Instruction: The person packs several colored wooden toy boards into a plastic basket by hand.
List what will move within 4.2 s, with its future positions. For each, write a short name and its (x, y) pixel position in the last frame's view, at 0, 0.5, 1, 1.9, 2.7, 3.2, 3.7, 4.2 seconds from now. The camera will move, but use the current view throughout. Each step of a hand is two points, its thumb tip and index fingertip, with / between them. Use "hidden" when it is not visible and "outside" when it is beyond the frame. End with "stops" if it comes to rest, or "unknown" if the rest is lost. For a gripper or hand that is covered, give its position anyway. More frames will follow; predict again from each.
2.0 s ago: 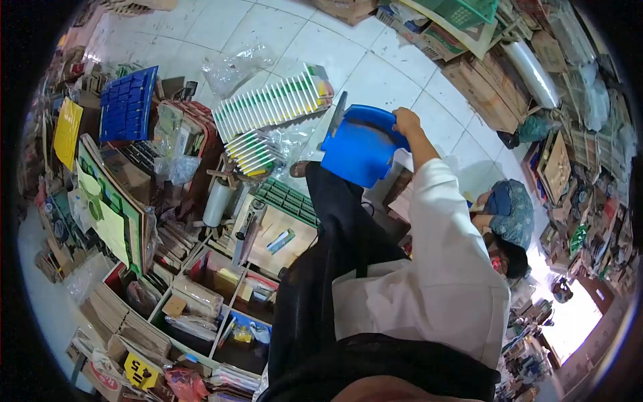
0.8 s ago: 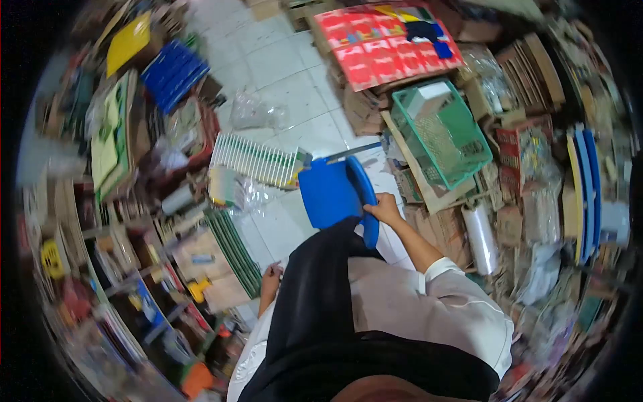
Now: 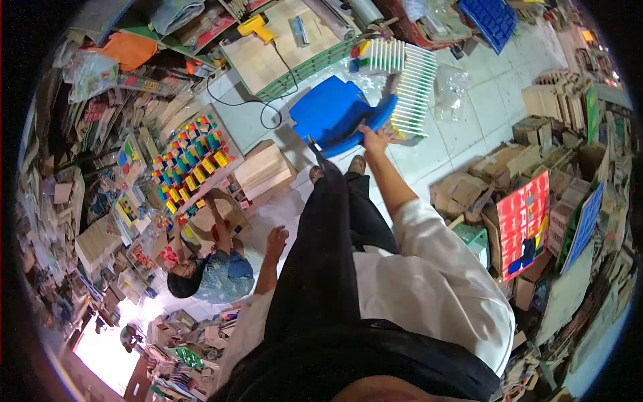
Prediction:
small blue plastic chair: (338, 116) (317, 109) stops
dark navy cloth: (528, 250) (528, 250) (528, 250) (529, 226) (522, 228) stops
stack of white boards with shape cutouts: (473, 255) (473, 255) (473, 255) (473, 255) (470, 264) (481, 286) (520, 276) (512, 272)
left hand: (286, 232)/(285, 226) (275, 220)/(276, 214) (416, 156)/(417, 153) (511, 193)/(509, 185) (505, 186)/(505, 167) (519, 211)/(521, 197) (534, 262)/(524, 261) (533, 262)/(524, 259)
right hand: (361, 129)/(366, 127) (331, 143)/(332, 143) (506, 227)/(507, 227) (536, 232)/(538, 238) (474, 253)/(462, 267) (481, 291)/(476, 300) (514, 292)/(527, 290) (514, 293)/(511, 286)

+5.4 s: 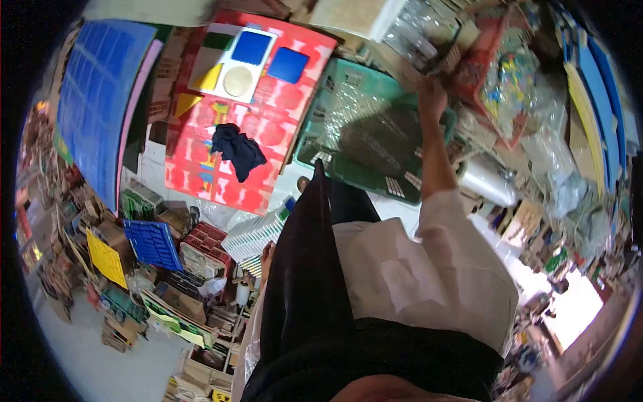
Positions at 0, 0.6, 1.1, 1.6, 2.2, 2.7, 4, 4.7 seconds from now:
green plastic basket: (372, 131) (370, 135) (396, 218) (300, 306) (204, 272) (187, 200) (204, 181) (204, 181)
crumpled clear plastic wrap: (219, 214) (219, 214) (219, 214) (219, 214) (219, 214) (219, 214) (212, 223) (204, 231)
left hand: (274, 246)/(272, 242) (271, 243)/(267, 235) (303, 276)/(298, 267) (337, 297)/(336, 288) (359, 295)/(355, 289) (335, 281)/(331, 277) (267, 239)/(258, 236) (273, 241)/(263, 239)
right hand: (416, 82)/(426, 79) (412, 184)/(415, 180) (452, 253)/(450, 249) (396, 303)/(391, 297) (234, 264)/(234, 260) (211, 193)/(212, 189) (205, 222)/(205, 222) (203, 243)/(198, 237)

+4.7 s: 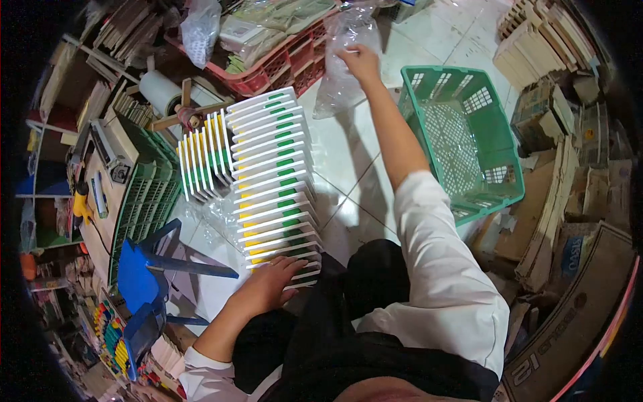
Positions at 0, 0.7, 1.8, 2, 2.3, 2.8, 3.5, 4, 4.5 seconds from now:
green plastic basket: (460, 143) (419, 180) (412, 176) stops
crumpled clear plastic wrap: (347, 65) (347, 99) stops
bunch of white toy boards with colored shapes: (285, 269) (285, 269) (285, 269) (292, 291) (298, 294) (296, 285) (294, 290) stops
left hand: (295, 291)/(304, 261) (261, 252)/(268, 227) (261, 270)/(263, 266) (264, 283)/(265, 276) (282, 311)/(284, 279) (274, 305)/(280, 276) (283, 319)/(276, 276) (275, 305)/(280, 275) (274, 301)/(278, 276)
right hand: (335, 50)/(348, 46) (391, 226)/(398, 218) (299, 281)/(283, 267) (299, 291)/(280, 278) (310, 301)/(288, 282) (308, 306)/(297, 298) (317, 304)/(282, 275) (312, 314)/(279, 297) (315, 304)/(285, 292)

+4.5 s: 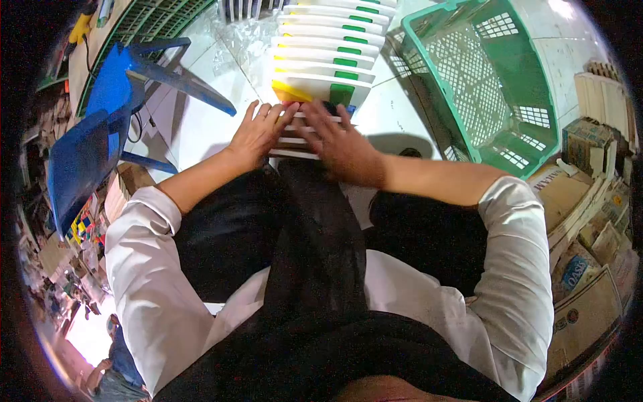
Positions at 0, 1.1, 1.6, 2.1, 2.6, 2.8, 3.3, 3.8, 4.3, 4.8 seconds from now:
bunch of white toy boards with colored shapes: (300, 136) (306, 136) (318, 140) (536, 44) (494, 37) (500, 38) (499, 42) (491, 36) (500, 38) (500, 38)
bunch of white toy boards with colored shapes: (323, 75) (323, 75) (323, 75) (323, 75) (323, 75) (323, 75) (323, 75) (323, 75) (323, 75) (292, 81)
left hand: (270, 139)/(294, 103) (265, 147)/(297, 103) (255, 163)/(308, 90) (505, 13)/(571, 30) (491, 19)/(520, 25) (483, 14)/(514, 18) (472, 18)/(511, 16) outside outside outside
right hand: (326, 157)/(299, 120) (330, 159)/(299, 112) (362, 165)/(305, 102) (552, 90)/(584, 42) (508, 66)/(526, 30) (506, 63)/(543, 46) (498, 48)/(520, 62) (486, 51)/(500, 58) (469, 15)/(481, 3) (324, 90)/(313, 62)

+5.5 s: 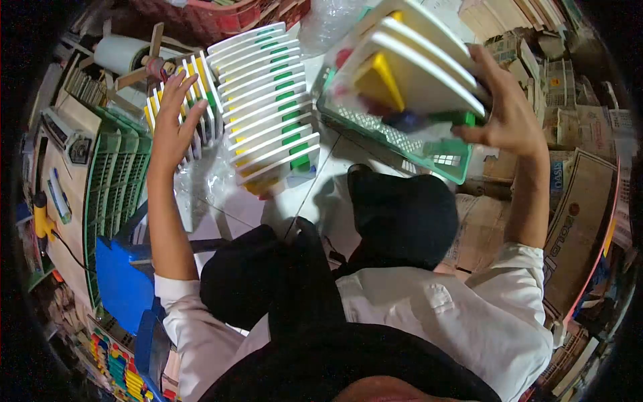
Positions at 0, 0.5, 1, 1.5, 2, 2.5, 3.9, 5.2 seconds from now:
bunch of white toy boards with colored shapes: (407, 72) (376, 71) (381, 73) (388, 59) stops
bunch of white toy boards with colored shapes: (275, 160) (275, 160) (275, 160) (270, 160) (271, 181) (394, 68) (372, 81) (372, 81)
bunch of white toy boards with colored shapes: (268, 128) (268, 128) (268, 128) (268, 128) (268, 128) (268, 128) (262, 154) (365, 100)
left hand: (201, 103)/(194, 76) (198, 109)/(194, 78) (227, 118)/(223, 90) (234, 125)/(227, 103) (229, 125)/(221, 104) (224, 121)/(218, 101) (231, 135)/(227, 115) (352, 78)/(354, 56)
right hand: (462, 126)/(459, 52) (401, 90)/(398, 57) (400, 79)/(423, 80) (298, 152)/(281, 132) (303, 182)/(271, 159) (438, 101)/(442, 50) (285, 149)/(274, 137) (391, 115)/(397, 85)

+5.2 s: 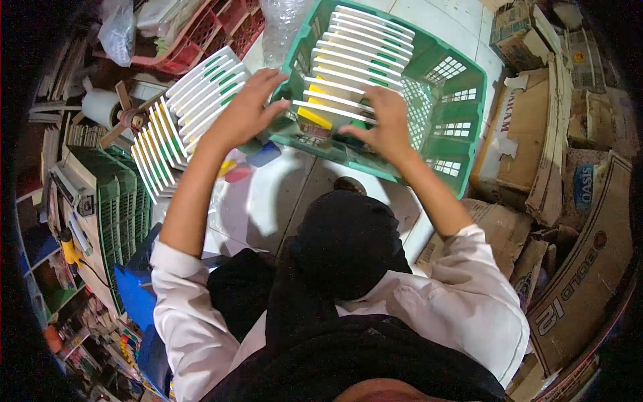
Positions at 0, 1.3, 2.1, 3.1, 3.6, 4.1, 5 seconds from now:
bunch of white toy boards with colored shapes: (231, 149) (231, 149) (231, 149) (231, 149) (231, 149) (231, 149) (191, 202)
left hand: (284, 104)/(285, 75) (298, 153)/(284, 81) (218, 216)/(188, 159) unknown
right hand: (356, 130)/(355, 92) (413, 39)/(415, 30) (397, 48)/(402, 42) (373, 76)/(376, 66) (361, 95)/(366, 81) (256, 120)/(250, 102) (232, 200)/(201, 167)

